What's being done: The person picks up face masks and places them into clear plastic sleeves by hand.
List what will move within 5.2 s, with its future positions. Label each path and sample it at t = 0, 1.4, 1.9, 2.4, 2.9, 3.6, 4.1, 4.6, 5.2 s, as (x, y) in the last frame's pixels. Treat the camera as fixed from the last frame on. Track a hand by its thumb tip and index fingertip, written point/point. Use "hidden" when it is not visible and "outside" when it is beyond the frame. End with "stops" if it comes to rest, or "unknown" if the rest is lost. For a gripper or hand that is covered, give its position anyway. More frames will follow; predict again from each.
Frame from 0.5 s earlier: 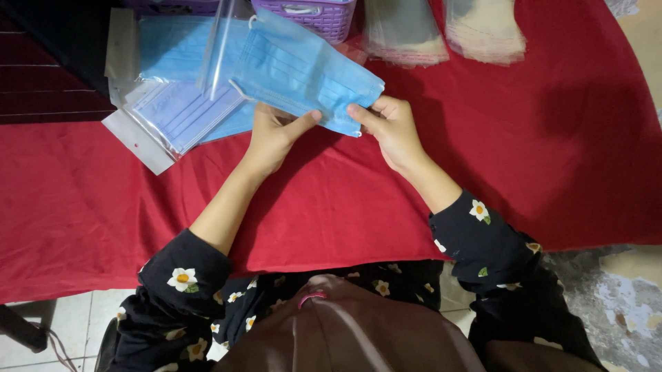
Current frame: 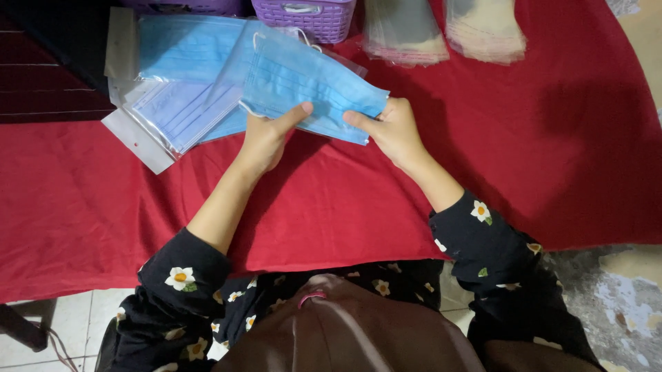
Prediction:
blue face mask: (312, 88) (299, 89) (299, 89) (245, 73) (251, 97) stops
clear plastic sleeve with white header: (290, 76) (280, 82) (284, 83) (231, 73) (234, 103) stops
lavender face mask: hidden hidden hidden hidden hidden outside outside (322, 28) (359, 136)
left hand: (318, 106)/(305, 77) (339, 128)/(338, 114) (344, 133)/(345, 121) (302, 89)/(287, 81) (263, 76)/(298, 124) outside outside/(305, 4) unknown
right hand: (344, 115)/(348, 106) (348, 106)/(338, 94) (358, 105)/(340, 94) (350, 108)/(343, 88) (356, 102)/(350, 89) (377, 91)/(387, 65) (390, 76)/(398, 51) (390, 76)/(406, 53) (393, 77)/(408, 53)

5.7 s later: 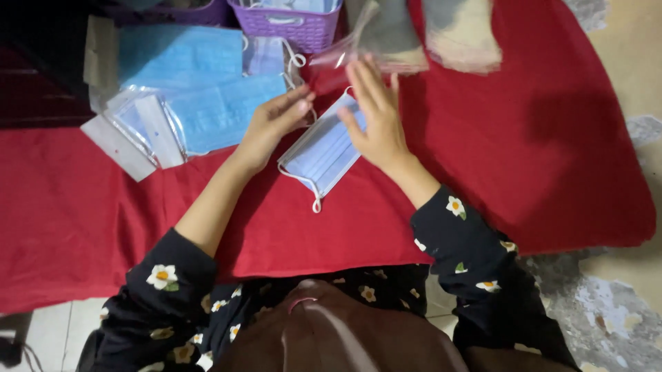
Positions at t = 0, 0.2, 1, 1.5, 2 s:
lavender face mask: (324, 149) (324, 149) (324, 149) (322, 153) (342, 180)
clear plastic sleeve: (343, 50) (316, 62) (328, 124) (289, 88) (289, 79)
left hand: (306, 105)/(312, 87) (294, 97)/(300, 83) (325, 145)/(334, 121) (273, 88)/(265, 70) (260, 77)/(208, 35)
right hand: (340, 105)/(348, 66) (314, 133)/(310, 105) (368, 107)/(353, 92) (340, 121)/(336, 104) (318, 147)/(318, 127)

